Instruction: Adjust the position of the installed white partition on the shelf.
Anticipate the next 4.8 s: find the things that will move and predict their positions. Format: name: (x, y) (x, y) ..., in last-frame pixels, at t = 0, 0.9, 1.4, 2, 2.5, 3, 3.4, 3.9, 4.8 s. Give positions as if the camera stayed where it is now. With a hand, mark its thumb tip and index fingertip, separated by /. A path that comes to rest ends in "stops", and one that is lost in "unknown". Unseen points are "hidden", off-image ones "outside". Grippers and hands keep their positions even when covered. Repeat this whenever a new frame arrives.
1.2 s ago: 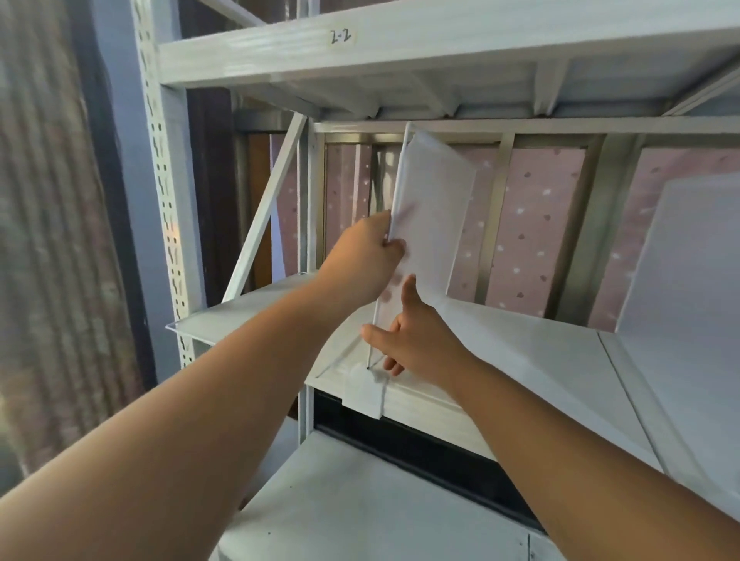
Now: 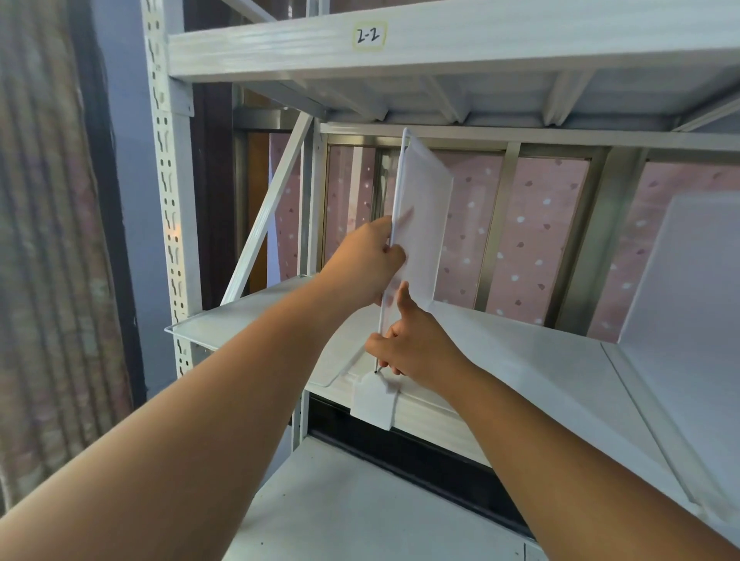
left hand: (394, 246)/(399, 226) (391, 257)/(395, 247) (389, 271)/(395, 255) (553, 435)/(487, 341) outside outside outside outside outside
right hand: (367, 336)/(399, 277) (370, 353)/(393, 299) (368, 353)/(398, 307) (554, 426)/(562, 359) outside unknown

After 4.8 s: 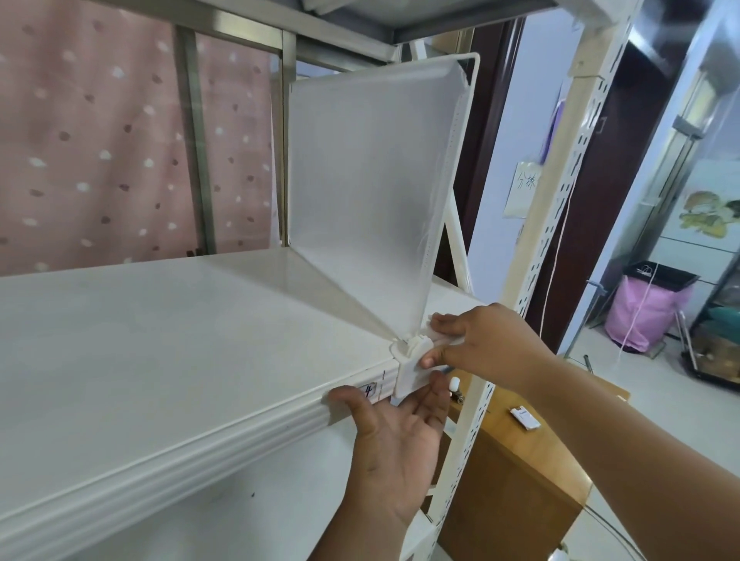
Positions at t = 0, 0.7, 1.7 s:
translucent white partition panel: (370, 191) (351, 199) (337, 198)
left hand: (364, 372)/(414, 351) (356, 373)/(379, 370) (357, 370)/(386, 368)
right hand: (416, 358)/(427, 315) (399, 367)/(429, 323) (387, 378)/(429, 332)

